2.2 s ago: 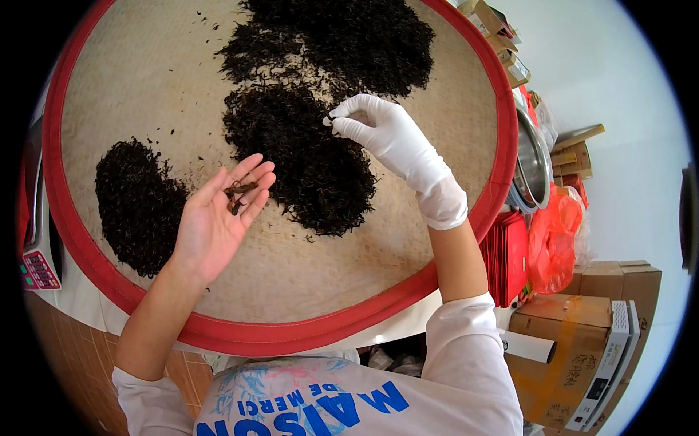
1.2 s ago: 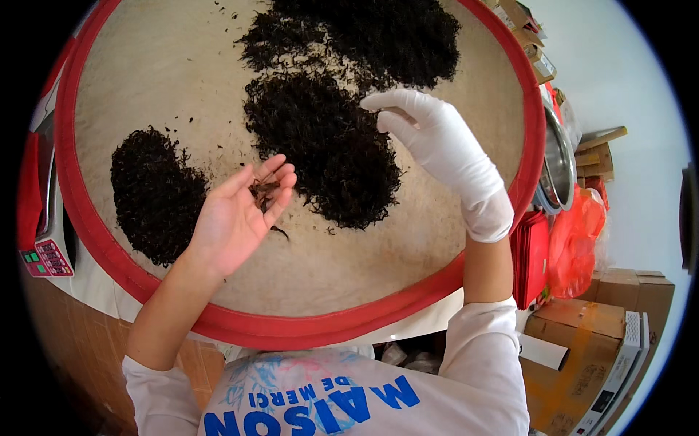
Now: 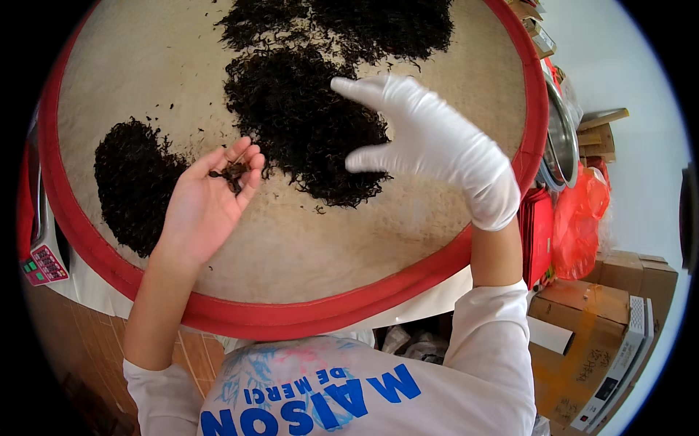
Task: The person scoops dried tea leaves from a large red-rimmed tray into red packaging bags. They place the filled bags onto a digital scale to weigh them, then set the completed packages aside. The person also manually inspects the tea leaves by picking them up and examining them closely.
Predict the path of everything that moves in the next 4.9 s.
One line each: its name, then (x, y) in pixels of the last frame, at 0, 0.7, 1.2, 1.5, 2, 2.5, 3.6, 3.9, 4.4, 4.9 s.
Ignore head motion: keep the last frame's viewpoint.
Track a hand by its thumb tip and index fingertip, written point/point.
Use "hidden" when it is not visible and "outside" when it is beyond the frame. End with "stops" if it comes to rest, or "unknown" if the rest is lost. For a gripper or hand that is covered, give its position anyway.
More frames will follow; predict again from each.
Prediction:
small bunch of brown tea leaves and stems: (232, 174) (206, 163) (168, 165) (161, 164) (171, 167) (166, 168) (181, 169) (196, 170) (205, 170) (209, 171)
loose pile of dark dried tea leaves: (304, 122) (307, 121) (290, 130) (290, 137) (280, 143) stops
left hand: (221, 148)/(246, 143) (200, 138)/(218, 126) (172, 135)/(184, 121) (165, 135)/(175, 120) (175, 136)/(188, 122) (170, 136)/(182, 122) (184, 139)/(198, 126) (199, 141)/(214, 131) (206, 142)/(222, 134) (211, 143)/(227, 138)
right hand: (353, 162)/(338, 83) (322, 145)/(320, 82) (318, 154)/(304, 122) (351, 152)/(348, 141) (289, 151)/(288, 122) (349, 121)/(329, 108) (307, 163)/(311, 149) (312, 139)/(310, 134) (310, 136)/(297, 125) (322, 133)/(310, 121)

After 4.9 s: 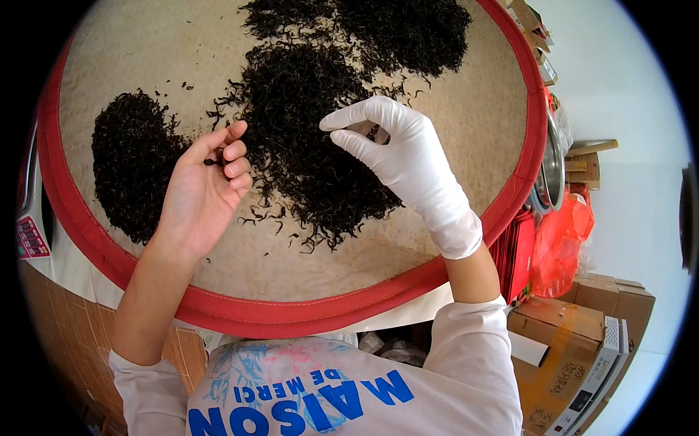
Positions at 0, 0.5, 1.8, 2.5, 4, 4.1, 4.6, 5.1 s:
small bunch of brown tea leaves and stems: (217, 159) (247, 176) (204, 146) (178, 143) (189, 145) (190, 145) (220, 157) (193, 144)
left hand: (223, 130)/(240, 127) (247, 137)/(276, 140) (193, 121)/(227, 102) (160, 124)/(188, 98) (172, 125)/(199, 102) (174, 125)/(201, 103) (207, 129)/(240, 116) (178, 122)/(205, 106)
right hand: (341, 136)/(330, 122) (332, 132)/(315, 116) (315, 114)/(324, 108) (305, 119)/(315, 114) (319, 119)/(326, 115) (300, 124)/(312, 121) (301, 111)/(301, 115) (271, 91)/(266, 86)

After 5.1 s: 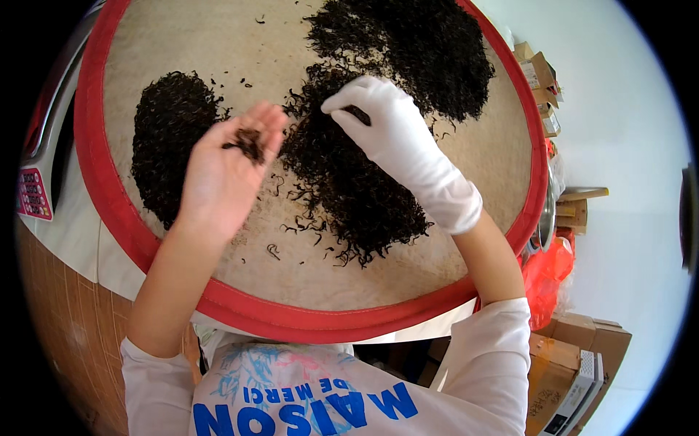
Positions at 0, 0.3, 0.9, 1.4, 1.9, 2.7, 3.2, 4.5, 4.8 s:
small bunch of brown tea leaves and stems: (248, 144) (237, 140) (259, 149) (255, 151) (254, 151) (275, 164) (271, 162) (247, 144) (249, 146)
left hand: (239, 118)/(266, 109) (223, 115)/(250, 101) (244, 121)/(275, 116) (242, 122)/(272, 114) (241, 125)/(272, 116) (270, 133)/(303, 132) (265, 133)/(293, 131) (240, 121)/(263, 111) (242, 122)/(264, 111)
right hand: (337, 114)/(332, 108) (316, 117)/(311, 110) (290, 126)/(283, 116) (346, 70)/(350, 60) (331, 78)/(335, 71) (355, 126)/(343, 122) (349, 85)/(355, 63) (361, 174)/(359, 170) (380, 163)/(381, 157)

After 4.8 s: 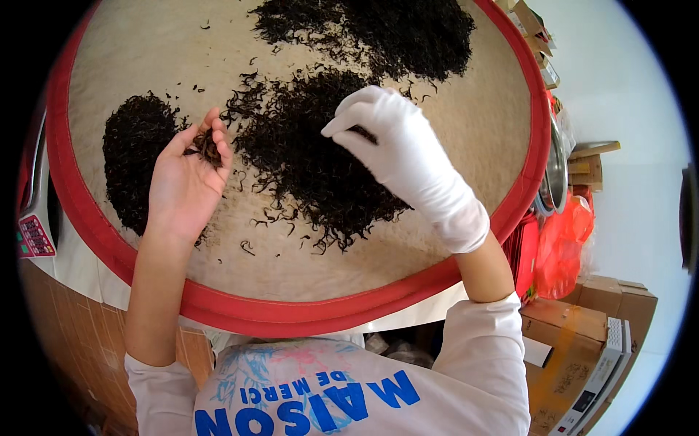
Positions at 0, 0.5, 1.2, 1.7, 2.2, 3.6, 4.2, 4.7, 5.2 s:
small bunch of brown tea leaves and stems: (208, 147) (220, 152) (222, 153) (229, 158) (269, 177) (185, 146) (188, 145) (252, 168) (199, 143)
left hand: (196, 127)/(215, 110) (209, 130)/(230, 117) (213, 130)/(235, 118) (220, 131)/(248, 123) (257, 139)/(300, 147) (174, 126)/(188, 112) (177, 125)/(191, 112) (241, 137)/(274, 135) (187, 124)/(211, 110)
right hand: (339, 136)/(340, 129) (363, 111)/(358, 111) (355, 125)/(359, 114) (356, 116)/(358, 114) (324, 134)/(313, 125) (289, 207)/(287, 198) (286, 204)/(287, 198) (294, 175)/(297, 166) (310, 171)/(294, 135)

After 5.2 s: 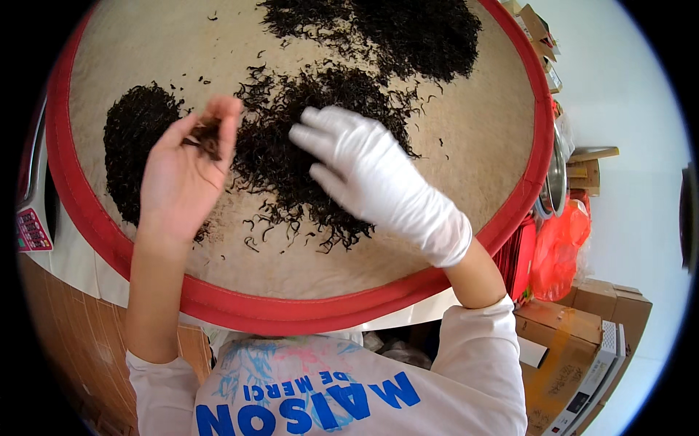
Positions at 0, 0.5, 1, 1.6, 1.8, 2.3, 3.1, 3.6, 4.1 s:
small bunch of brown tea leaves and stems: (206, 135) (183, 132) stops
loose pile of dark dried tea leaves: (311, 150) (318, 160) (320, 153) (301, 167) stops
left hand: (194, 115)/(220, 101) (175, 112)/(191, 94) (186, 111)/(202, 96) stops
right hand: (319, 168)/(305, 131) (369, 180)/(360, 131) (326, 232)/(303, 202) (332, 168)/(313, 141) (305, 174)/(291, 145) (282, 172)/(268, 145) (316, 124)/(284, 130) (306, 137)/(291, 136) (307, 133)/(291, 139)

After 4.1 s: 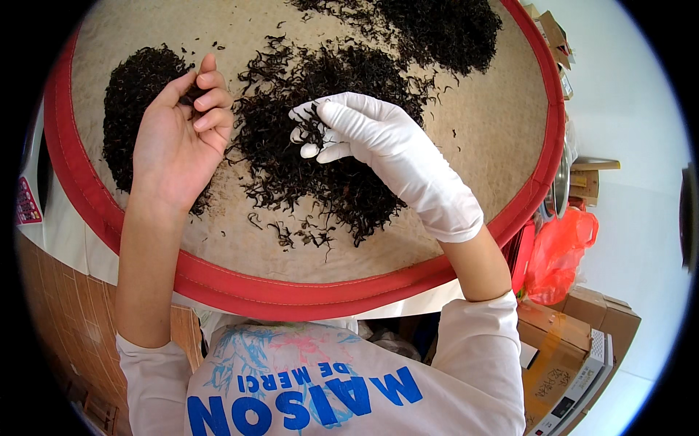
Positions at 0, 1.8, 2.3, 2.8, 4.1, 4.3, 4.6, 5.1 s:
small bunch of brown tea leaves and stems: (192, 98) (198, 100) (206, 103) (253, 124) stops
left hand: (196, 74)/(216, 59) (201, 76)/(219, 62) (211, 78)/(233, 66) (253, 92)/(278, 91) (250, 92)/(280, 89) (248, 92)/(280, 91) (247, 91)/(282, 89) (254, 92)/(281, 90)
right hand: (327, 105)/(308, 111) (316, 137)/(302, 97) (325, 108)/(309, 110) (330, 109)/(332, 109) (351, 197)/(360, 184) (352, 191)/(363, 181) (356, 185)/(367, 181) (372, 160)/(375, 157)

